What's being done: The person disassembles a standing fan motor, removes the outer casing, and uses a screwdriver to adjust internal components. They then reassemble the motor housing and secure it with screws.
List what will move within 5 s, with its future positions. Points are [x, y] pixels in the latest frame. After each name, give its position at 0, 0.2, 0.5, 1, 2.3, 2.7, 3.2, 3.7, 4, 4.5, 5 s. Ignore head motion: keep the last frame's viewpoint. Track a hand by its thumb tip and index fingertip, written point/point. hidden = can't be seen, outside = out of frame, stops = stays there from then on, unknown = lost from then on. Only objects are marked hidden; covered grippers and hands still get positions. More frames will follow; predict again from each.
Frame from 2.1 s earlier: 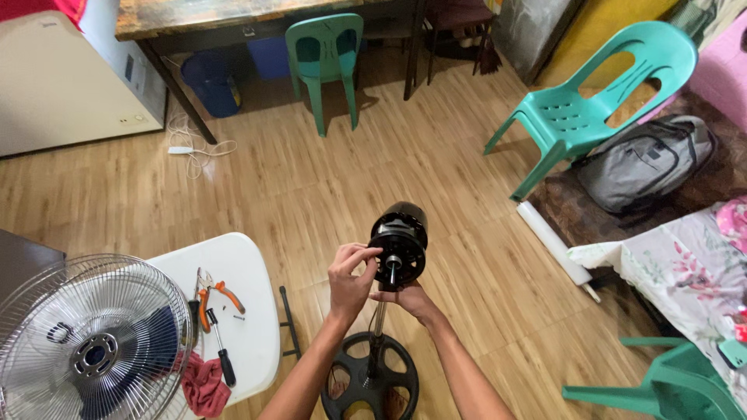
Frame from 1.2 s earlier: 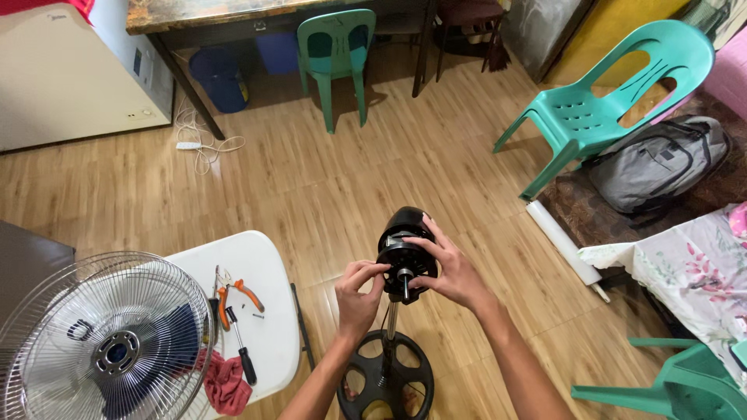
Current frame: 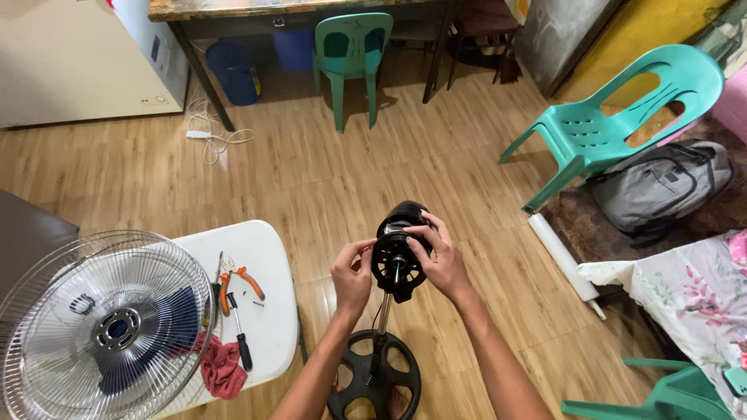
left hand: [369, 246]/[375, 238] [372, 240]/[379, 233] [372, 242]/[377, 236] [369, 244]/[373, 235] [366, 252]/[373, 249] [345, 253]/[355, 252] [372, 228]/[383, 238] [372, 229]/[382, 236] [373, 233]/[384, 236] [380, 219]/[384, 229] [395, 210]/[402, 215]
right hand: [411, 241]/[409, 229] [411, 237]/[407, 225] [409, 242]/[407, 229] [408, 239]/[408, 230] [393, 281]/[403, 228] [390, 286]/[402, 229] [391, 276]/[404, 232] [387, 274]/[420, 225] [379, 279]/[429, 244] [376, 266]/[434, 240] [378, 261]/[432, 240]

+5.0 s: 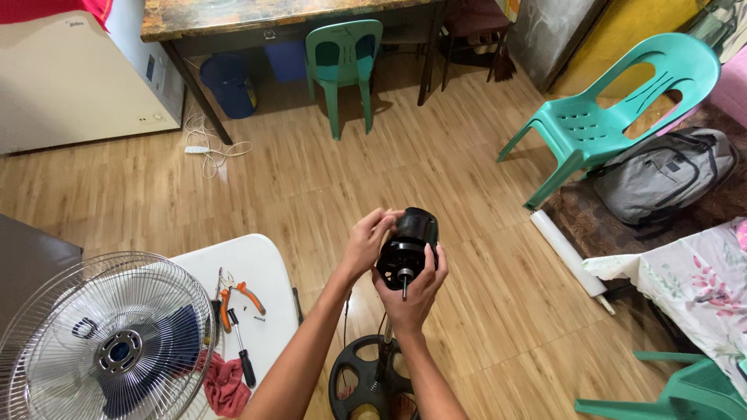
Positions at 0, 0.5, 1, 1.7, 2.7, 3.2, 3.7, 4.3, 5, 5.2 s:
black standing fan motor on pedestal: [411, 237] [408, 235] [412, 238] [432, 251] [425, 245] [433, 241] [442, 239] [441, 242] [431, 239] [428, 240]
round black vented motor cover: [404, 265] [405, 263] [414, 271] [431, 282] [421, 275] [432, 269] [441, 265] [442, 267] [430, 265] [427, 266]
left hand: [390, 217]/[398, 221] [403, 216]/[411, 218] [416, 215]/[418, 217] [444, 229]/[447, 226] [421, 221]/[415, 224] [388, 235]/[397, 227] [415, 256]/[448, 230] [409, 263]/[440, 236] [402, 260]/[431, 233] [399, 261]/[428, 233]
right hand: [375, 268]/[427, 246] [376, 270]/[428, 239] [385, 284]/[433, 244] [400, 289]/[456, 261] [389, 283]/[444, 255] [401, 277]/[457, 250] [411, 270]/[470, 246] [410, 269]/[466, 246] [399, 276]/[436, 233] [396, 272]/[437, 236]

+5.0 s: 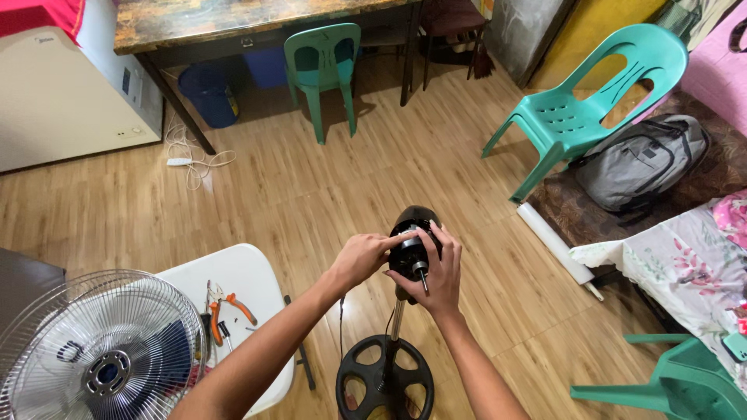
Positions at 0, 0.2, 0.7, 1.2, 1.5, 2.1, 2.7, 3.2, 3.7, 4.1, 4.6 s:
left hand: [389, 258]/[415, 228] [386, 258]/[412, 229] [351, 256]/[360, 254] [363, 298]/[368, 308] [359, 329]/[366, 329] [396, 261]/[396, 259] [398, 264]/[397, 261] [399, 263]/[396, 260] [401, 261]/[398, 233] stops
right hand: [386, 273]/[420, 228] [383, 269]/[420, 230] [382, 260]/[426, 229] [380, 256]/[423, 226] [384, 251]/[426, 222] [390, 258]/[429, 226] [394, 257]/[430, 232] [398, 260]/[429, 232] [393, 262]/[427, 231] [393, 275]/[427, 232] [415, 280]/[423, 235]

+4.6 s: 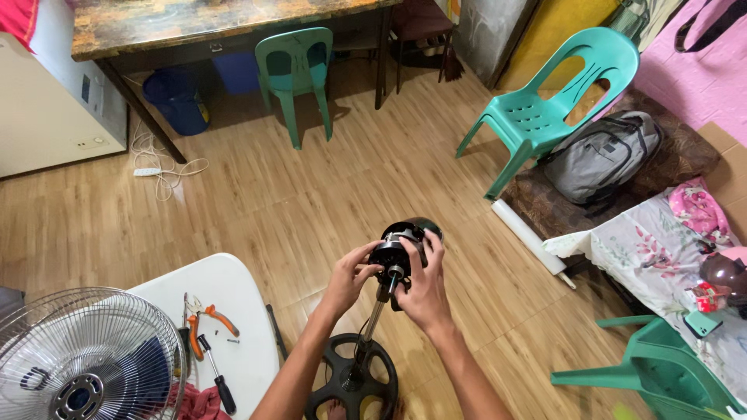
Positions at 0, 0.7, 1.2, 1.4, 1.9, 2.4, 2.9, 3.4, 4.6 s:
black-handled screwdriver: [217, 375] [217, 375] [217, 375] [217, 375] [217, 375] [217, 375] [211, 367] [213, 367] [337, 305]
left hand: [379, 266]/[382, 241] [380, 269]/[381, 247] [379, 271]/[375, 250] [379, 269]/[376, 245] [373, 264]/[374, 255] [278, 325]/[276, 323] [237, 368]/[214, 363] [230, 372]/[216, 366] [365, 290]/[366, 278]
right hand: [397, 284]/[403, 238] [399, 283]/[397, 244] [380, 281]/[389, 245] [381, 278]/[392, 242] stops

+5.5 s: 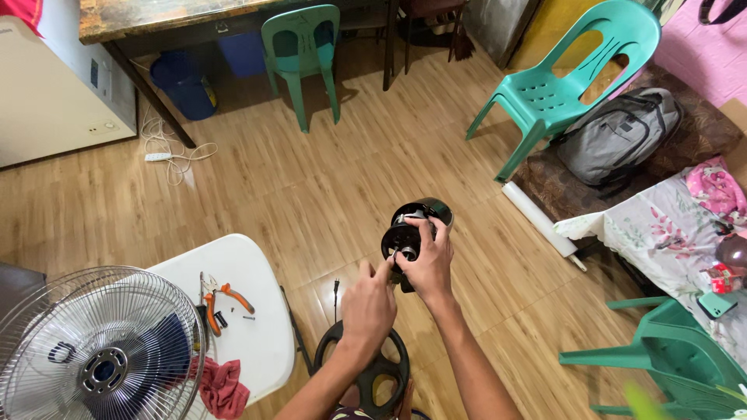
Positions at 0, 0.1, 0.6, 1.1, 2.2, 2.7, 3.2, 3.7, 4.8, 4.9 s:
black standing fan motor on pedestal: [417, 223] [417, 222] [417, 222] [416, 222] [398, 243] stops
round black vented motor cover: [403, 245] [403, 245] [403, 245] [402, 245] [380, 269] stops
black-handled screwdriver: [379, 278] [380, 276] [380, 276] [377, 275] [357, 306] stops
left hand: [389, 279]/[388, 263] [386, 274]/[380, 268] [381, 266]/[374, 275] [378, 265]/[371, 273] [356, 304]/[349, 311] [357, 304]/[351, 321] [357, 301]/[356, 317] [356, 300]/[355, 317] [352, 301]/[346, 309] [356, 302]/[344, 310]
right hand: [396, 254]/[411, 220] [396, 254]/[411, 220] [397, 254]/[410, 220] [395, 254]/[408, 221] [374, 280]/[383, 246] stops

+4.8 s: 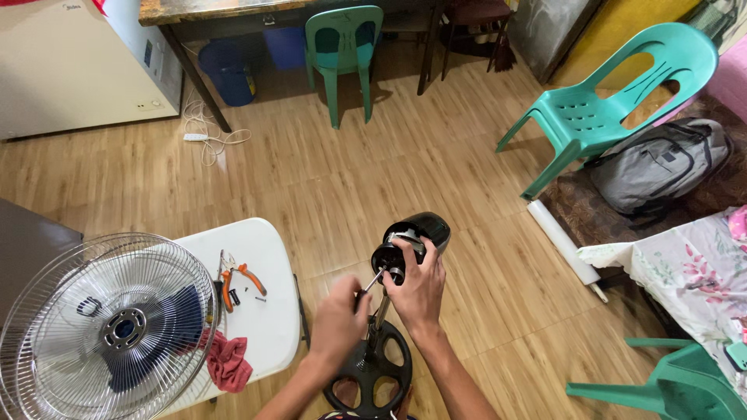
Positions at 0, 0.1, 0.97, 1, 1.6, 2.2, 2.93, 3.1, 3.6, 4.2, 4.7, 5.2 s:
black standing fan motor on pedestal: [411, 240] [411, 240] [411, 241] [412, 240] [412, 238] [411, 237] [412, 236] [411, 235] [404, 233] [411, 220] [416, 209] [416, 208]
round black vented motor cover: [391, 264] [393, 262] [391, 263] [393, 263] [392, 260] [391, 260] [393, 257] [394, 256] [388, 255] [400, 239] [408, 226] [407, 226]
black-handled screwdriver: [363, 293] [366, 295] [366, 298] [363, 295] [368, 290] [364, 293] [370, 291] [372, 291] [367, 292] [368, 277] [367, 248] [310, 290]
left hand: [363, 294]/[356, 300] [366, 295]/[354, 301] [366, 290]/[370, 308] [367, 290]/[371, 307] [367, 290]/[362, 302] [366, 290]/[366, 306] [364, 285]/[367, 302] [374, 288]/[368, 301] [367, 289]/[368, 298] [372, 274]/[373, 279] [383, 245]/[380, 242] [314, 286]/[319, 286]
right hand: [385, 273]/[397, 239] [385, 273]/[397, 238] [386, 272]/[398, 239] [386, 272]/[398, 239] [386, 269]/[398, 236] [384, 268]/[397, 237] [395, 251]/[399, 238] [398, 250]/[401, 238] [406, 245]/[400, 231] [419, 223]/[414, 215] [425, 205]/[421, 199] [426, 205]/[423, 199]

